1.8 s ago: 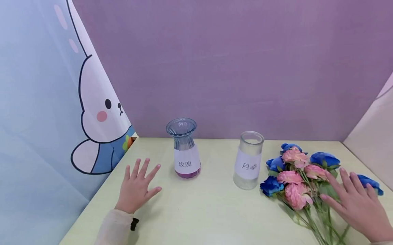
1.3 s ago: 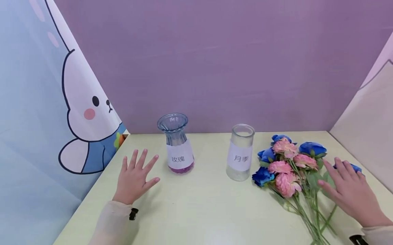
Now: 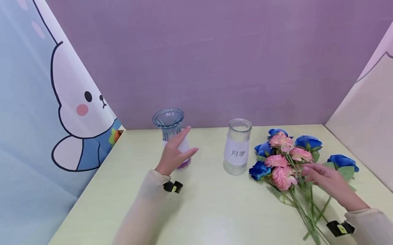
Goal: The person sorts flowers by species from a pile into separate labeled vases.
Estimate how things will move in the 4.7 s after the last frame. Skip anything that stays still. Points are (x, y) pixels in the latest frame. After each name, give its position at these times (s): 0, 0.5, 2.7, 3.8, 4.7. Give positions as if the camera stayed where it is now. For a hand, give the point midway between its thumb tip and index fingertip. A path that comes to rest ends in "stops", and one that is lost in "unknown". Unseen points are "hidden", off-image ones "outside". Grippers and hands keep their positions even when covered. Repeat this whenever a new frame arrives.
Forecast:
pink flower sprig: (289, 151) (289, 151) (288, 150) hidden (311, 120)
left hand: (192, 139) (216, 133) (229, 132) stops
right hand: (303, 167) (297, 167) (292, 168) unknown

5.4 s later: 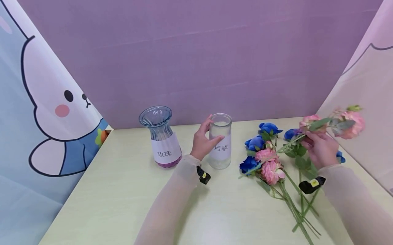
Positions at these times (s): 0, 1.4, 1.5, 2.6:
pink flower sprig: (322, 125) (337, 112) (338, 110) (293, 64)

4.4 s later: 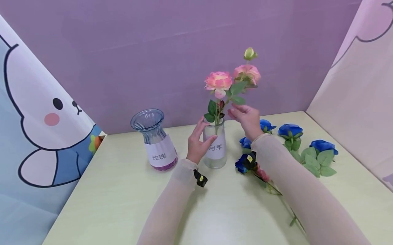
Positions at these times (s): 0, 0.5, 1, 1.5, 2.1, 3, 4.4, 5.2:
pink flower sprig: (263, 175) (263, 175) (263, 175) (263, 175) (263, 175) (267, 162) (289, 159) (298, 149)
right hand: (230, 107) (259, 130) (290, 158) (287, 179) (278, 188) (274, 182) (264, 153) (273, 137)

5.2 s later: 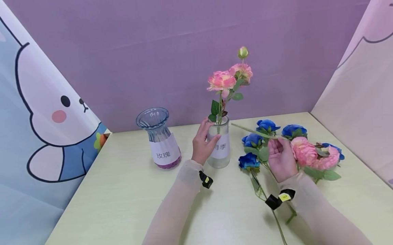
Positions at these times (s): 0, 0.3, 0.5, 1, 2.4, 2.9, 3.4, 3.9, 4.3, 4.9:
pink flower sprig: (303, 149) (301, 138) (301, 115) (285, 93) hidden (235, 108) (233, 113) (231, 117) stops
left hand: (216, 129) (217, 129) (216, 129) (216, 130) (216, 130) (216, 129) (216, 130) (214, 128) (193, 127) (137, 124)
right hand: (278, 138) (275, 127) (273, 112) (259, 97) unknown

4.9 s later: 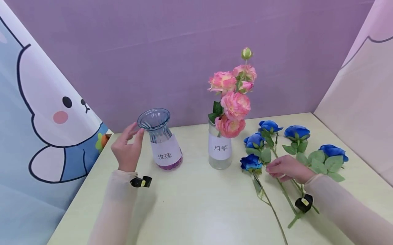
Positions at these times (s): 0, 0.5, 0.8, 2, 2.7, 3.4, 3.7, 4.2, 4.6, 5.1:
blue rose with thin stem: (255, 177) (255, 177) (254, 177) (263, 159) (235, 155) (231, 152) (230, 143) (214, 120) (187, 103) (161, 104)
left hand: (138, 125) (138, 124) (145, 126) (148, 128) stops
right hand: (265, 170) (257, 178) (252, 178) (259, 157) (234, 151) (233, 148) (234, 137) (212, 118) (185, 101) (161, 100)

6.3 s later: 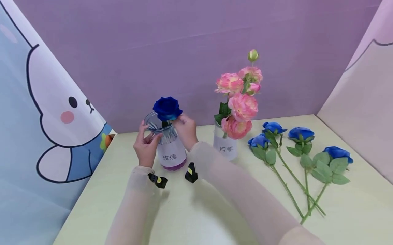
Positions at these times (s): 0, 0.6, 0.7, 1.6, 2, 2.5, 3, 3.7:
blue rose with leafy stem: (266, 152) (266, 152) (266, 152) (266, 152) (266, 152) (272, 154) (268, 149) (279, 146)
right hand: (170, 118) (182, 145) (192, 152) (275, 165) (276, 172) (276, 175) (268, 166) (263, 158)

